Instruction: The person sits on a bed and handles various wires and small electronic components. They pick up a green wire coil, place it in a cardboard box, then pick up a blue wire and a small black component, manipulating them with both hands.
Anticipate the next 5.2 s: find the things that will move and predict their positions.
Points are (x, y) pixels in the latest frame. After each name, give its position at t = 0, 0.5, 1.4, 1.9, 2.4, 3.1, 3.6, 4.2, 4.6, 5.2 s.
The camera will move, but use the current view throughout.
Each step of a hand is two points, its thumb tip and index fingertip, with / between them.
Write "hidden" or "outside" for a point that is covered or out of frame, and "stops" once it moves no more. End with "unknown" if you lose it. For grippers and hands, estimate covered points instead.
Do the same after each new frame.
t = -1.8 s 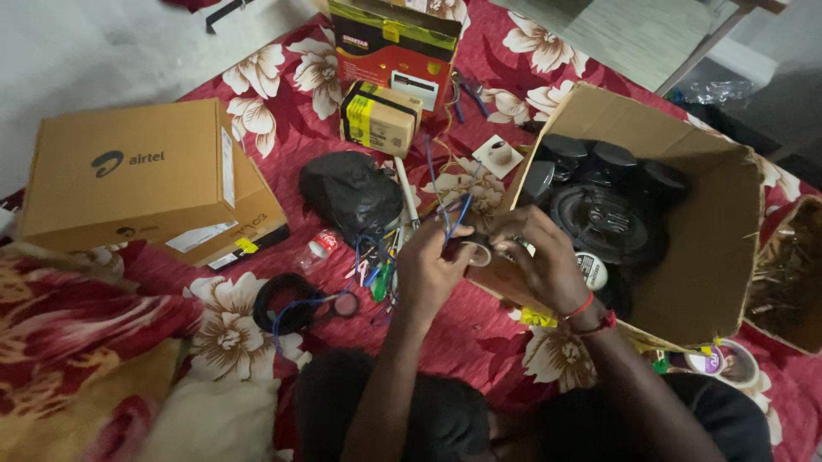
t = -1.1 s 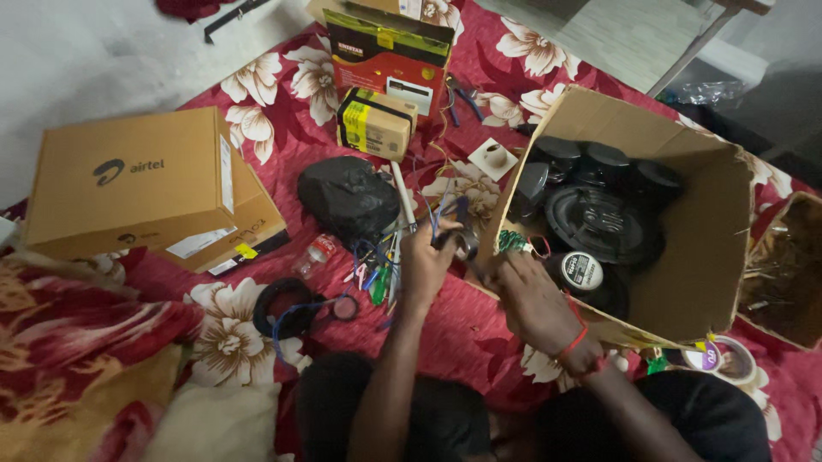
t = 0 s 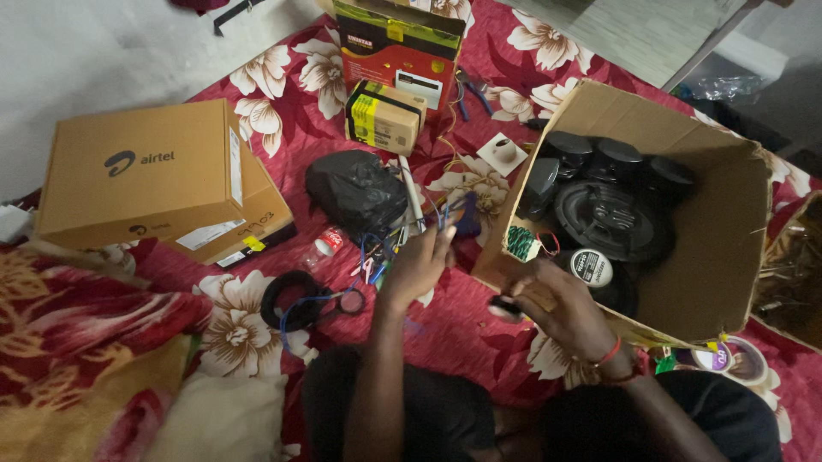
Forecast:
black electrical tape roll: (505, 308) (466, 279) (457, 260) (468, 279) (467, 265) (453, 255) (416, 260) (424, 262) (428, 264) (436, 267)
thin blue wire: (439, 216) (459, 216) (450, 212) (428, 217) (446, 214) (458, 232) (445, 231) (456, 241) (457, 239) (462, 251)
left hand: (455, 230)/(453, 208) (467, 236)/(470, 219) (456, 231)/(463, 219) (421, 224)/(432, 213) (461, 237)/(469, 234) (457, 242)/(459, 240) (428, 239)/(431, 238) (433, 245)/(435, 247) (434, 247)/(438, 249) (458, 323)/(459, 237)
right hand: (513, 303)/(516, 289) (494, 284)/(497, 246) (487, 252)/(482, 232) (480, 270)/(477, 260) (483, 259)/(485, 248) (497, 247)/(500, 226) (509, 261)/(511, 241) (552, 250)/(551, 249) (552, 253)/(552, 237) (567, 242)/(572, 237)

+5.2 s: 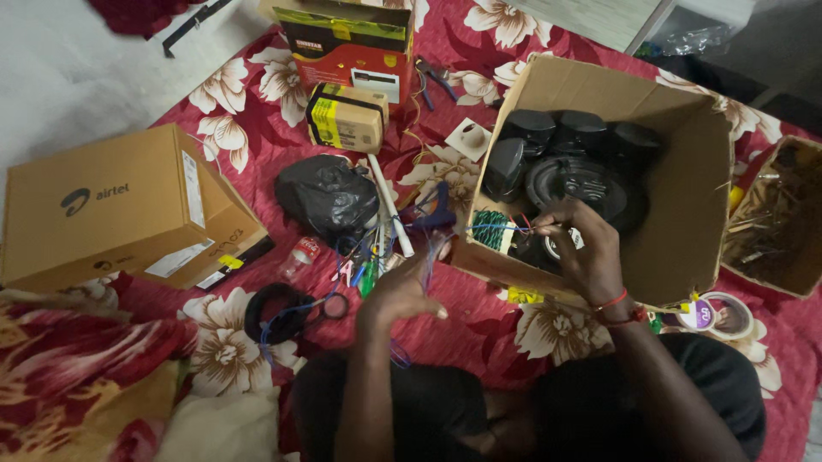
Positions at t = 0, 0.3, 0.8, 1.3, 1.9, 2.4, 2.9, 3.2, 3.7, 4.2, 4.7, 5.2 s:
black electrical tape roll: (415, 264) (421, 264) (427, 265) (405, 281) stops
thin blue wire: (437, 246) (439, 253) (450, 266) (435, 270) (397, 320) (394, 313) (426, 317) (443, 329) (484, 332) (493, 329) (502, 318) hidden
left hand: (444, 317)/(437, 231) (439, 318)/(435, 232) (422, 247)/(422, 245) (389, 233)/(385, 215) (510, 258)/(507, 249) (513, 258)/(513, 248) (520, 258)/(517, 247) (540, 249)/(538, 240) (564, 246)/(559, 241) (562, 240)/(557, 231) (559, 251)/(559, 243) (556, 258)/(551, 253)
right hand: (541, 226)/(545, 221) (553, 224)/(556, 219) (558, 226)/(562, 220) (545, 238)/(542, 233) (532, 252)/(526, 245) (531, 260)/(530, 250) (534, 255)/(534, 245) (558, 246)/(557, 237) (573, 237)/(575, 232) (579, 238)/(587, 227) (708, 221)/(711, 219) (691, 213)/(702, 219)

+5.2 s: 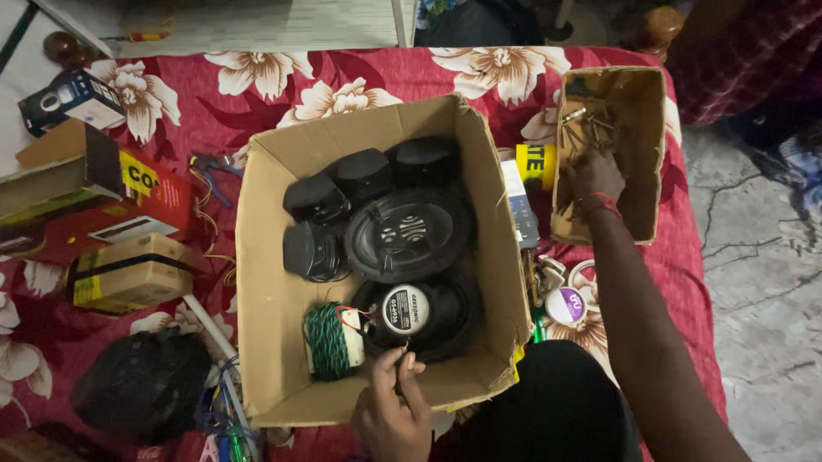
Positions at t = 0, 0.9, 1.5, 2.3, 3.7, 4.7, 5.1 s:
left hand: (407, 356)/(401, 351) (378, 369)/(379, 351) (322, 411)/(319, 392) (295, 403)/(299, 383) (245, 438)/(242, 432) outside/(250, 460) outside/(199, 450)
right hand: (562, 164)/(575, 163) (605, 152)/(604, 135) (341, 396)/(334, 385) (322, 420)/(315, 406) outside/(261, 460) (301, 459)/outside (314, 447)/outside

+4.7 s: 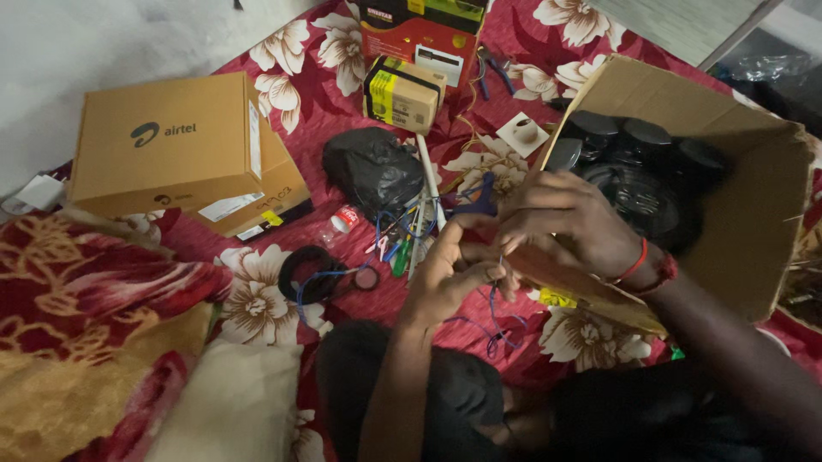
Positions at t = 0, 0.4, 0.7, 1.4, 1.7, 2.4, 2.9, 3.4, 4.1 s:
black electrical tape roll: hidden hidden hidden (438, 265) (467, 248) (480, 235) (487, 244) stops
thin blue wire: (493, 305) (494, 305) (485, 295) (423, 298) (435, 305) (459, 287) (459, 292) (454, 297) (454, 303)
left hand: (501, 268)/(496, 225) (504, 266)/(479, 192) (488, 246)/(488, 225) (405, 224)/(409, 224) (453, 258)/(453, 253) (459, 235)/(461, 232) (470, 235)/(471, 225) stops
right hand: (541, 243)/(502, 233) (543, 246)/(497, 257) (530, 215)/(496, 206) (446, 279)/(442, 259) (472, 253)/(465, 252) (485, 252)/(485, 238) (487, 243)/(485, 233) stops

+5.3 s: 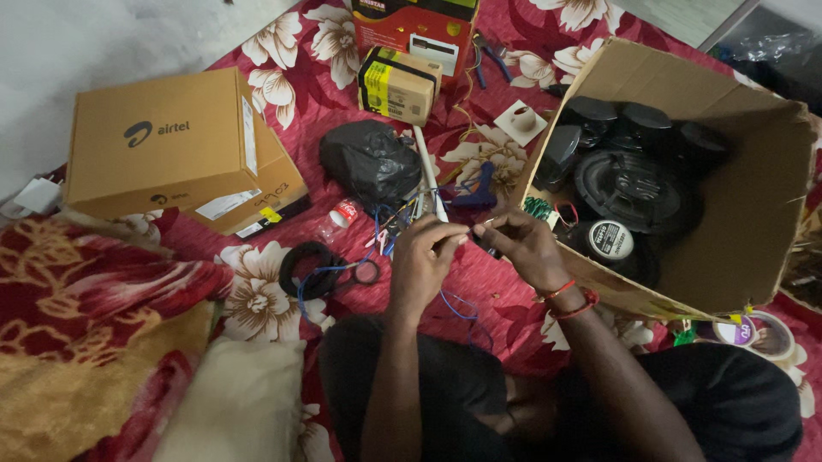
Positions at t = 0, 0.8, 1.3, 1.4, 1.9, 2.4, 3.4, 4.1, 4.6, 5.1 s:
black electrical tape roll: (489, 241) (489, 234) (480, 227) (481, 220) (494, 233) (493, 226) (483, 225) (481, 227) (508, 241) (506, 215)
thin blue wire: (453, 307) (443, 316) (438, 323) (438, 323) (441, 314) (445, 328) (442, 326) (445, 327) (470, 312) (497, 295)
left hand: (463, 235)/(464, 227) (471, 238)/(470, 233) (476, 248)/(477, 243) (474, 247)/(478, 240) (463, 233)/(467, 228) (483, 257)/(476, 249) (469, 250)/(469, 248) (468, 251)/(470, 250) (488, 250)/(493, 245) (494, 259)/(501, 250)
right hand: (481, 232)/(481, 233) (485, 237)/(487, 215) (507, 249)/(483, 210) (517, 239)/(490, 195) (527, 250)/(520, 225) (554, 208)/(516, 201) (589, 195)/(514, 196) (613, 217)/(527, 215) (505, 252)/(517, 232) (515, 243)/(514, 219)

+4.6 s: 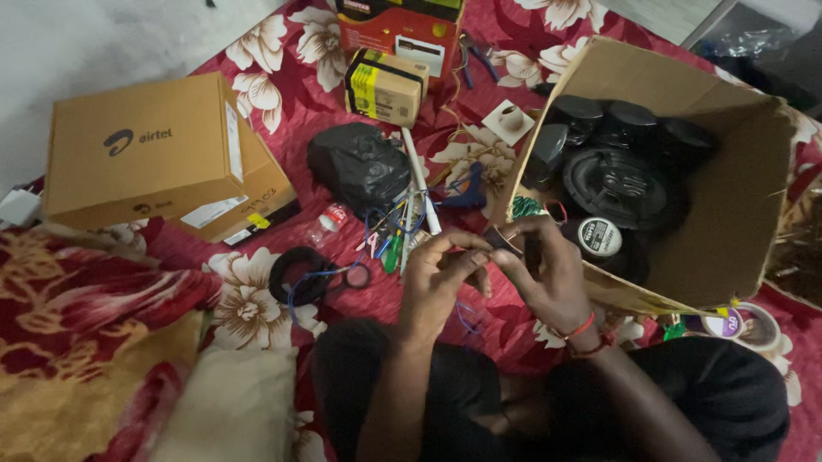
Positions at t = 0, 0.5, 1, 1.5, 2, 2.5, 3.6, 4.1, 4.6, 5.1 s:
black electrical tape roll: (502, 243) (499, 217) (470, 226) (478, 235) (481, 248) (461, 239) (485, 228) (491, 259) (467, 223) (469, 228)
thin blue wire: (465, 316) (492, 298) (499, 284) (499, 286) (497, 297) (500, 298) (497, 310) (487, 318) (488, 315) (497, 307)
left hand: (482, 252)/(487, 247) (488, 262)/(495, 252) (469, 250)/(447, 219) (475, 252)/(465, 239) (486, 272)/(474, 261) (450, 242)/(461, 230) (478, 242)/(475, 232) (478, 251)/(473, 240) (453, 240)/(457, 221) (464, 240)/(462, 233)
right hand: (499, 254)/(510, 233) (508, 245)/(507, 221) (499, 244)/(503, 203) (500, 236)/(499, 226) (491, 236)/(495, 225) (474, 259)/(494, 234) (498, 236)/(488, 232) (486, 259)/(477, 240) (482, 253)/(490, 209) (485, 243)/(488, 232)

